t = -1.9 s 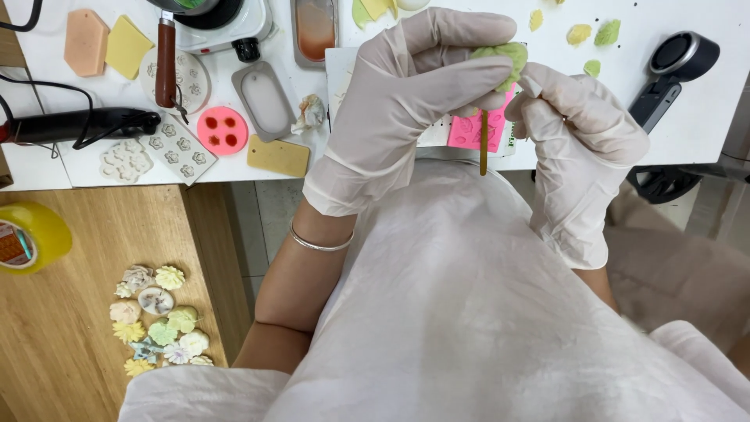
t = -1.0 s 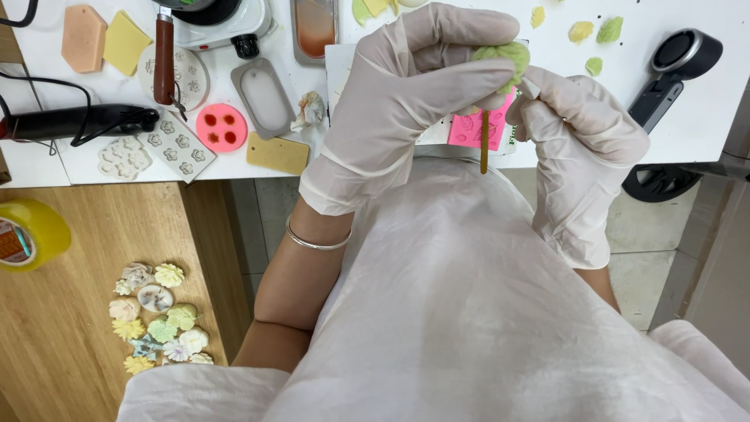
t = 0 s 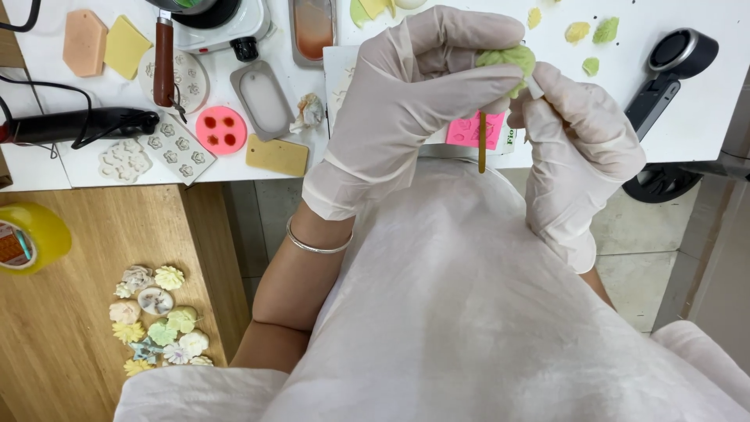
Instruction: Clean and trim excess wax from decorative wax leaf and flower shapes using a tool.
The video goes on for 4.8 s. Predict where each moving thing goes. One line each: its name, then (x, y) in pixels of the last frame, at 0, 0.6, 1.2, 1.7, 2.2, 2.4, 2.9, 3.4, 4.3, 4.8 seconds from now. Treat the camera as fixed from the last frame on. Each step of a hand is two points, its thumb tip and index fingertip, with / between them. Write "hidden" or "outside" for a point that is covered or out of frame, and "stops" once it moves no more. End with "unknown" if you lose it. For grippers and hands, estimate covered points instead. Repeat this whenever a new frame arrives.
green wax leaf: (511, 64) (505, 67) (501, 69) (500, 70) (495, 84) (496, 83) (502, 78) (501, 78) (507, 82) (506, 83)
left hand: (501, 77)/(503, 45) (493, 79)/(497, 48) (492, 84)/(495, 52) (494, 81)/(496, 53) (483, 91)/(495, 60) (488, 94)/(498, 59) (498, 97)/(500, 59) (496, 96)/(499, 56) (491, 76)/(506, 55) (494, 84)/(509, 59)
right hand: (531, 101)/(544, 73) (530, 103)/(536, 79) (522, 107)/(522, 92) (524, 105)/(523, 89) (525, 115)/(535, 97) (528, 107)/(536, 93) (530, 104)/(539, 80) (524, 105)/(532, 88) (522, 110)/(525, 93) (518, 111)/(520, 96)

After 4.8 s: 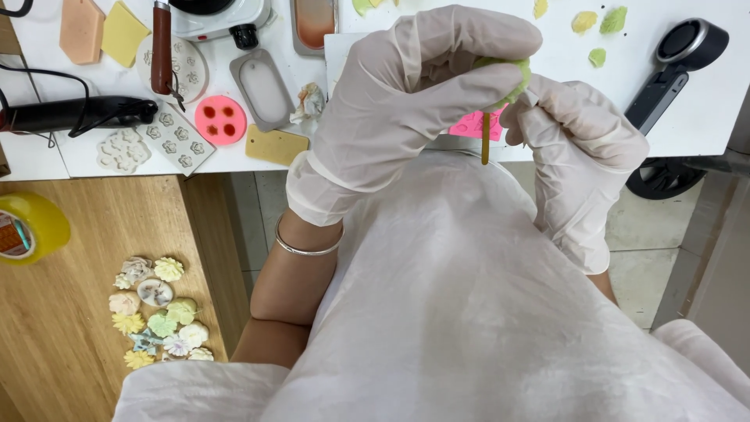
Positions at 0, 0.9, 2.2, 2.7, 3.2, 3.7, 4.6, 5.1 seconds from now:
green wax leaf: (513, 76) (506, 77) (488, 100) (496, 76) (492, 61) (494, 69) stops
left hand: (500, 77)/(517, 51) (494, 73)/(506, 48) (495, 85)/(516, 64) (492, 78)/(509, 54) (488, 84)/(496, 32) (492, 91)/(499, 54) (488, 89)/(497, 51) (497, 92)/(503, 56)
right hand: (524, 105)/(526, 90) (530, 103)/(527, 92) (513, 115)/(515, 102) (521, 116)/(536, 83) (528, 103)/(532, 80) stops

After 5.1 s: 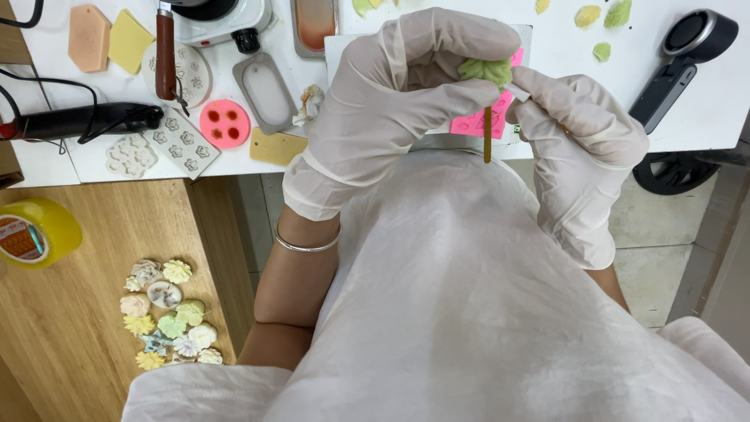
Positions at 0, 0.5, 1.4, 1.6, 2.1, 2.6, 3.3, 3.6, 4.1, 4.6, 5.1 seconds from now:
green wax leaf: (487, 71) (486, 73) (486, 56) (470, 78) (495, 79) (497, 80) (498, 74) (501, 74) (504, 63) stops
orange-handled trimming knife with white blade: (534, 103) (534, 104) (557, 96) (534, 99) (549, 107) (546, 106) (544, 105) (546, 105) (552, 101) stops
left hand: (489, 92)/(494, 57) (485, 95)/(491, 54) (491, 77)/(497, 42) (476, 95)/(480, 51) (492, 93)/(502, 47) (496, 95)/(502, 54) (498, 89)/(504, 46) (501, 91)/(510, 45) (505, 83)/(504, 40) stops
right hand: (514, 106)/(525, 78) (512, 109)/(527, 80) (539, 98)/(541, 73) (527, 101)/(526, 77) (531, 109)/(538, 102) (528, 110)/(534, 103) (531, 107)/(536, 96) (530, 109)/(539, 96) (539, 102)/(543, 88) stops

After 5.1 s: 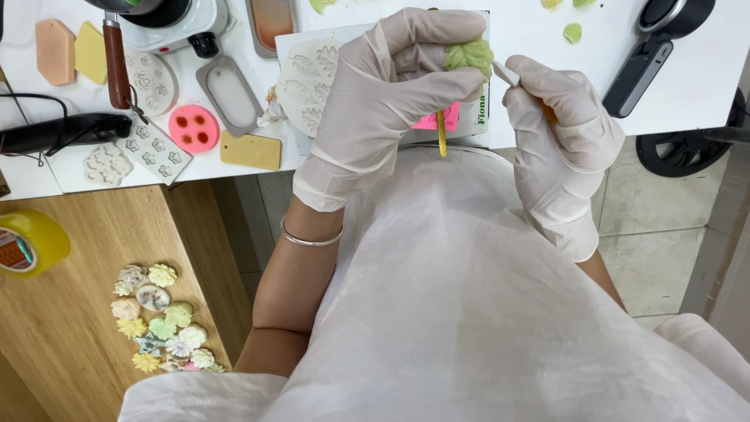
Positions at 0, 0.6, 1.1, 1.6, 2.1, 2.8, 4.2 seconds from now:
green wax leaf: (470, 57) (468, 57) (468, 65) (473, 82) (465, 71) (451, 74) (460, 64)
orange-handled trimming knife with white blade: (526, 89) (523, 91) (521, 94) (528, 99) (547, 78) (529, 61) (518, 93)
left hand: (471, 81)/(471, 34) (474, 80)/(471, 35) (468, 84)/(470, 40) (475, 105)/(483, 52) (469, 95)/(474, 44) (454, 97)/(457, 43) (452, 73)/(453, 42)
right hand: (514, 89)/(515, 80) (512, 88)/(514, 76) (508, 90)/(512, 83) (507, 103)/(514, 82) (518, 86)/(522, 71) (478, 77)/(478, 80) (502, 96)/(499, 79)

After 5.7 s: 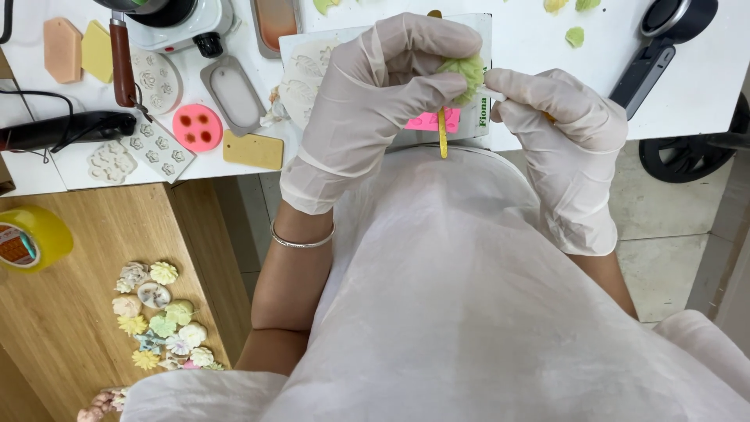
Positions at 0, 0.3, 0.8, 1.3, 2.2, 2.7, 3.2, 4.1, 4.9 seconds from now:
green wax leaf: (464, 76) (466, 79) (464, 67) (471, 70) (465, 61) (468, 66) (460, 74) (460, 71) (463, 80)
left hand: (457, 80)/(464, 52) (460, 85)/(471, 48) (459, 84)/(465, 31) (471, 84)/(471, 43) (466, 81)/(465, 33) (468, 87)/(471, 27) (465, 90)/(471, 47) (460, 89)/(465, 48) (462, 100)/(470, 57)
right hand: (495, 104)/(498, 85) (491, 105)/(494, 87) (507, 102)/(505, 75) (512, 95)/(512, 77) (512, 91)/(504, 77) (504, 96)/(501, 80) (495, 97)/(488, 73) (494, 98)/(491, 75) (492, 104)/(490, 78)

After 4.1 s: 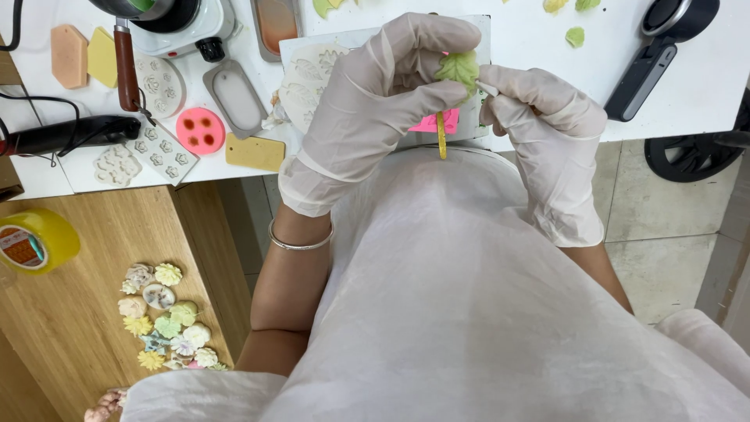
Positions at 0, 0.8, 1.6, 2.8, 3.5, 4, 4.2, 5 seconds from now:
green wax leaf: (458, 70) (461, 80) (453, 80) (469, 91) (472, 91) (471, 89) (472, 89) (469, 83)
orange-handled trimming knife with white blade: (507, 98) (511, 100) (519, 95) (519, 110) stops
left hand: (458, 88)/(463, 48) (461, 99)/(468, 56) (451, 93)/(463, 48) (464, 104)/(472, 64) (467, 102)/(476, 66) (466, 102)/(475, 65) (465, 101)/(472, 64) (467, 95)/(469, 58)
right hand: (493, 98)/(489, 74) (491, 104)/(489, 78) (504, 97)/(500, 70) (492, 112)/(490, 103) (497, 118)/(496, 103) (500, 112)/(497, 102) (496, 110)/(495, 104) (496, 100)/(495, 95)

